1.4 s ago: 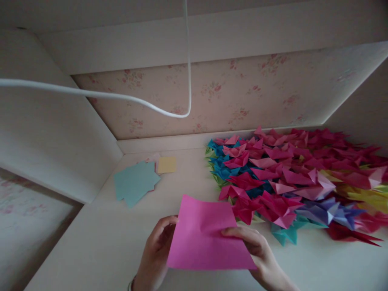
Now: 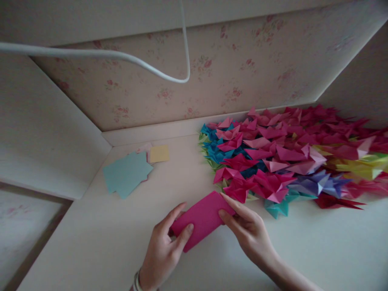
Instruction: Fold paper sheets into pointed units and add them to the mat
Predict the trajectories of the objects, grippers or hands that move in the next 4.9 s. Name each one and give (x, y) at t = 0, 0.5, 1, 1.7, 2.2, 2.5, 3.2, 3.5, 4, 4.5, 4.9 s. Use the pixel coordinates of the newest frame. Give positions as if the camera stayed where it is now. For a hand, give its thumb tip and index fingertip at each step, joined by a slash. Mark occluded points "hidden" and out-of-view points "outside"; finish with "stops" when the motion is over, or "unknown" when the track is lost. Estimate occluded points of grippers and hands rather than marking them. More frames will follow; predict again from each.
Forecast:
pink paper sheet: (202, 218) (205, 222) (208, 227) (208, 224) (211, 225) (213, 224) (207, 218) (210, 222) (214, 222) (213, 221) (211, 221)
left hand: (190, 225)/(188, 205) (193, 227)/(195, 207) (195, 228)/(201, 212) (193, 226)/(199, 210) (194, 229)/(200, 213) (195, 231)/(202, 212) (189, 227)/(194, 209) (192, 230)/(199, 211) (192, 233)/(200, 214) (194, 231)/(195, 217) (200, 230)/(202, 241)
right hand: (220, 211)/(216, 195) (220, 211)/(215, 195) (218, 211)/(213, 196) (225, 203)/(226, 199) (230, 199)/(229, 192) (234, 198)/(232, 190) (236, 198)/(228, 192) (232, 199)/(224, 202) (217, 217)/(214, 217) (221, 208)/(215, 211) (218, 208)/(213, 207)

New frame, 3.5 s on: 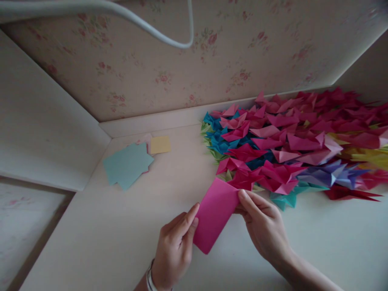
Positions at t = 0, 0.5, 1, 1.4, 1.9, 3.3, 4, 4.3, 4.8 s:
pink paper sheet: (215, 214) (219, 215) (217, 213) (215, 213) (215, 210) (197, 199) (203, 204) (204, 211) (202, 218)
left hand: (195, 222)/(202, 203) (195, 225)/(204, 206) (197, 223)/(198, 209) (203, 222)/(206, 233) (203, 223)/(205, 229) (167, 203)/(167, 214) (115, 179)/(117, 185) (115, 182)/(111, 192) (183, 200)/(191, 197)
right hand: (238, 191)/(229, 194) (222, 210)/(218, 210) (226, 201)/(220, 204) (223, 201)/(217, 199) (215, 217)/(210, 206) (212, 204)/(208, 205) (228, 196)/(221, 198) (231, 198)/(222, 198) (229, 198)/(220, 203)

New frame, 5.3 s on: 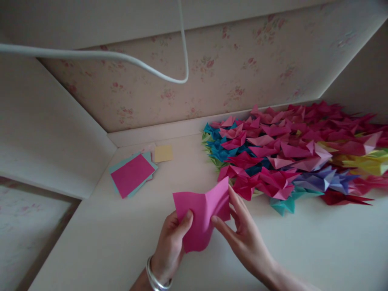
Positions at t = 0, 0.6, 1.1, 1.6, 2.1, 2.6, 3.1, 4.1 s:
pink paper sheet: (202, 215) (207, 222) (215, 227) (209, 226) (211, 229) (213, 232) (216, 225) (216, 226)
left hand: (192, 210)/(199, 206) (206, 222)/(211, 216) (202, 214)/(193, 193) (197, 214)/(200, 196) (198, 215)/(201, 197) (199, 219)/(202, 198) (202, 220)/(205, 201) (200, 223)/(205, 203)
right hand: (215, 216)/(223, 188) (208, 235)/(204, 206) (219, 212)/(213, 203) (218, 211)/(212, 205) (218, 206)/(213, 217) (226, 201)/(224, 216) (230, 197)/(224, 204) (232, 199)/(229, 210)

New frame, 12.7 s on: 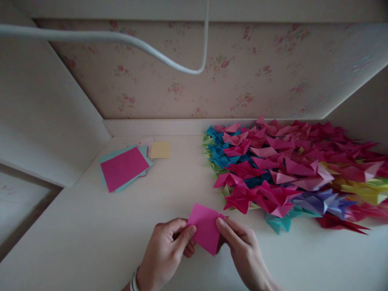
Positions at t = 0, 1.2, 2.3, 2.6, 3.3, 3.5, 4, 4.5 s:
pink paper sheet: (205, 228) (197, 225) (192, 242) (200, 221) (203, 225) (188, 214) (192, 208) (193, 207)
left hand: (197, 226)/(197, 240) (184, 216)/(186, 236) (183, 214)/(187, 225) (186, 224)/(184, 201) (186, 221)/(193, 218) (181, 214)/(178, 219) (181, 220)/(184, 215) (193, 227)/(195, 217)
right hand: (217, 217)/(214, 240) (197, 240)/(191, 262) (198, 234)/(198, 258) (209, 218)/(209, 237) (212, 228)/(206, 218) (213, 242)/(216, 211) (205, 239)/(200, 233) (211, 223)/(212, 226)

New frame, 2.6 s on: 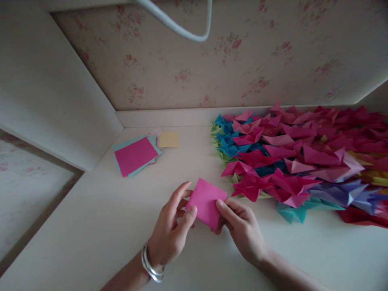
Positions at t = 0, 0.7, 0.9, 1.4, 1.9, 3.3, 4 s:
pink paper sheet: (207, 203) (209, 206) (194, 195) (198, 190) (200, 190) (201, 195) (208, 204)
left hand: (192, 204)/(191, 184) (193, 202)/(200, 200) (188, 195)/(185, 200) (188, 200)/(190, 196) (200, 207)/(202, 199) (201, 204)/(204, 209) (205, 209)/(209, 219)
right hand: (215, 201)/(215, 219) (219, 209)/(213, 201) (219, 222)/(223, 193) (211, 220)/(207, 214) (218, 205)/(219, 208) (216, 202)/(219, 202) (203, 212)/(208, 202)

